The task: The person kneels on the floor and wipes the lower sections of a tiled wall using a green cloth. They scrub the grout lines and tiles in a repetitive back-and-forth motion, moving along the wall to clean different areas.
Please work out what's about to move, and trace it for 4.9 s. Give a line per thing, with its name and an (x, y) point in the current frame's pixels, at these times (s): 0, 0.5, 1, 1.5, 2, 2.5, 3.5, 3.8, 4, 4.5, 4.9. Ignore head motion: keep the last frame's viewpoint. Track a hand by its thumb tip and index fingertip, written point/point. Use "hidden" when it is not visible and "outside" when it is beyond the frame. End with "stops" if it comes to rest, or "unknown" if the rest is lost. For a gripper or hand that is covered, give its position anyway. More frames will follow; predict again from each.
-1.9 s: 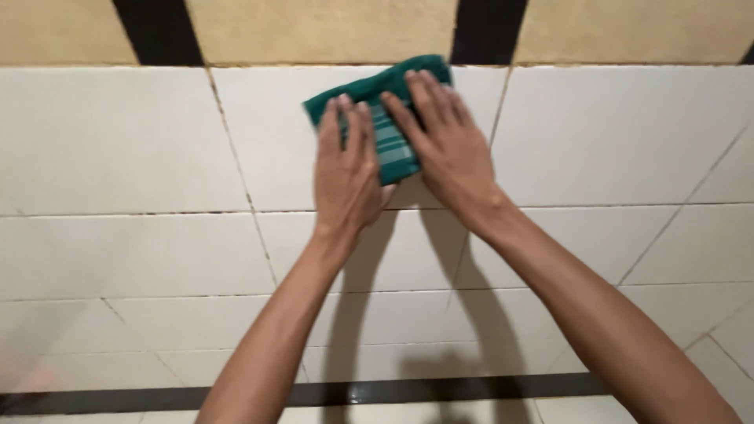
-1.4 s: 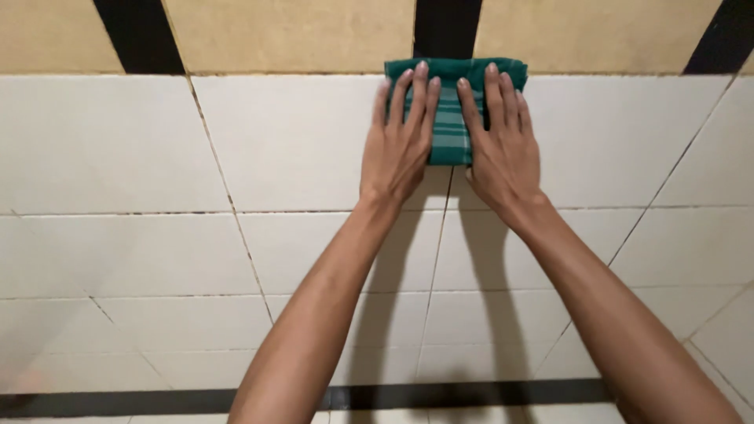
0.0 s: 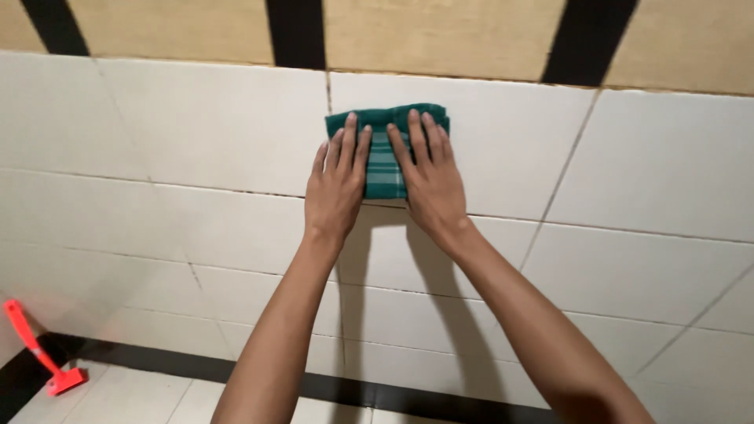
green striped cloth: (388, 151) (364, 184) (465, 196) (477, 217) (324, 214) (349, 236) (438, 253) (339, 254) (316, 267) (366, 274) (453, 298)
left hand: (348, 173)/(364, 127) (360, 227)/(343, 175) (437, 226)/(446, 186) (444, 222)/(464, 194) (290, 240)/(303, 199) (343, 272)/(332, 229) (399, 259)/(421, 234) (302, 274)/(320, 241) (301, 305)/(298, 261) (348, 303)/(350, 265) (417, 312)/(439, 280)
right hand: (418, 175)/(394, 124) (394, 196)/(361, 163) (502, 211)/(471, 177) (490, 250)/(490, 200) (360, 234)/(325, 194) (375, 244)/(344, 217) (435, 296)/(446, 241) (369, 278)/(336, 236) (341, 279)/(305, 251) (401, 282)/(361, 260) (464, 328)/(458, 285)

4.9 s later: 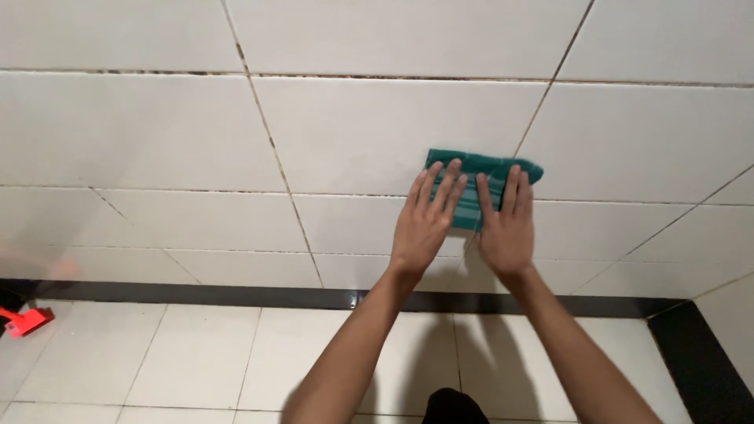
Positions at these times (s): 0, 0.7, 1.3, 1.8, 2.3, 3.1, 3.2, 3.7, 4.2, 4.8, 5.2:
green striped cloth: (477, 191) (322, 203) (394, 205) (491, 212) (355, 199) (348, 191) (377, 181) (454, 191) (376, 192) (406, 198) (485, 200)
left hand: (435, 208)/(463, 172) (306, 242)/(306, 194) (378, 246)/(377, 197) (453, 225)/(479, 195) (317, 227)/(330, 178) (366, 211)/(316, 182) (390, 203)/(350, 171) (428, 209)/(453, 174) (349, 226)/(360, 176) (389, 237)/(385, 189) (443, 227)/(475, 184)
right hand: (485, 220)/(482, 176) (367, 218)/(316, 189) (440, 216)/(388, 193) (497, 241)/(493, 200) (384, 218)/(352, 184) (379, 215)/(338, 185) (407, 207)/(369, 173) (461, 242)/(463, 185) (396, 228)/(372, 180) (438, 227)/(403, 186) (509, 239)/(501, 184)

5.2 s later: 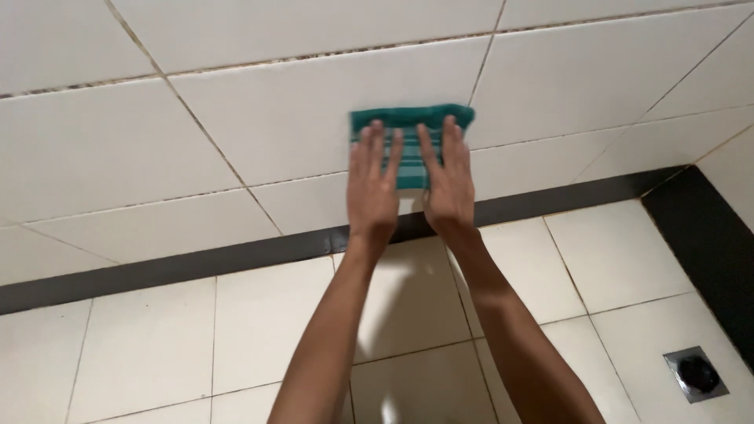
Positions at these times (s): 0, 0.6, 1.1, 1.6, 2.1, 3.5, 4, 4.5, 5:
green striped cloth: (410, 146) (373, 163) (329, 179) (384, 177) (391, 175) (389, 190) (379, 186) (307, 208) (289, 206)
left hand: (372, 183)/(396, 130) (349, 185)/(375, 150) (319, 225)/(313, 173) (352, 207)/(369, 164) (375, 189)/(394, 161) (369, 206)/(380, 173) (347, 205)/(367, 176) (289, 242)/(287, 195) (294, 242)/(266, 195)
right hand: (442, 184)/(423, 125) (395, 204)/(387, 154) (358, 188)/(320, 168) (424, 199)/(395, 156) (387, 206)/(414, 170) (421, 212)/(396, 172) (389, 221)/(387, 176) (335, 236)/(303, 195) (322, 226)/(288, 191)

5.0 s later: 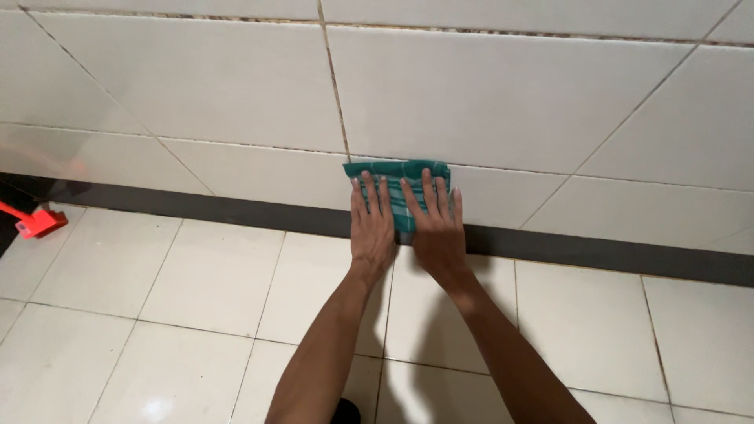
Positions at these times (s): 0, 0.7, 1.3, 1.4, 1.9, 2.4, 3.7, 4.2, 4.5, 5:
green striped cloth: (398, 194) (417, 199) (422, 199) (422, 200) (422, 200) (421, 199) (423, 197) (422, 198) (420, 196) (516, 204)
left hand: (388, 229)/(380, 179) (419, 230)/(401, 182) (415, 231)/(409, 178) (407, 228)/(409, 179) (410, 228)/(408, 181) (399, 223)/(408, 181) (384, 220)/(408, 182) (388, 221)/(399, 184) (396, 222)/(397, 187) (490, 207)/(500, 182)
right hand: (423, 221)/(407, 180) (435, 231)/(427, 184) (440, 231)/(431, 182) (439, 230)/(431, 182) (433, 231)/(431, 182) (439, 231)/(429, 182) (447, 213)/(430, 180) (450, 210)/(430, 182) (448, 209)/(425, 182) (523, 239)/(530, 188)

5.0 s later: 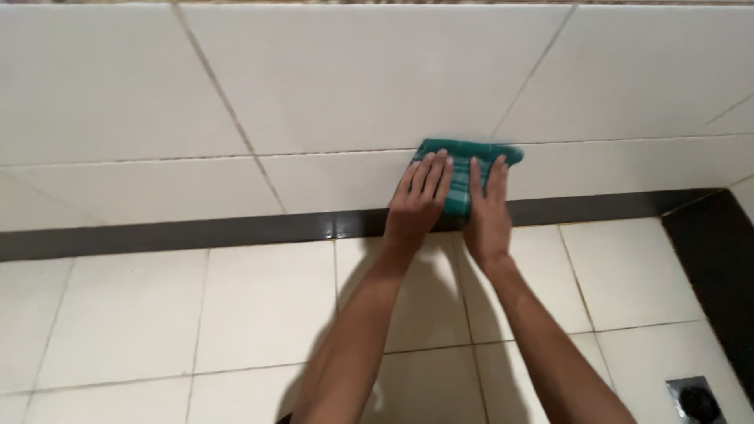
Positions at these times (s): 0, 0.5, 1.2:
green striped cloth: (464, 177) (434, 170) (358, 190)
left hand: (438, 184)/(444, 157) (406, 192)/(411, 179) (345, 229)/(335, 191)
right hand: (476, 211)/(476, 159) (428, 205)/(447, 166) (377, 205)/(353, 175)

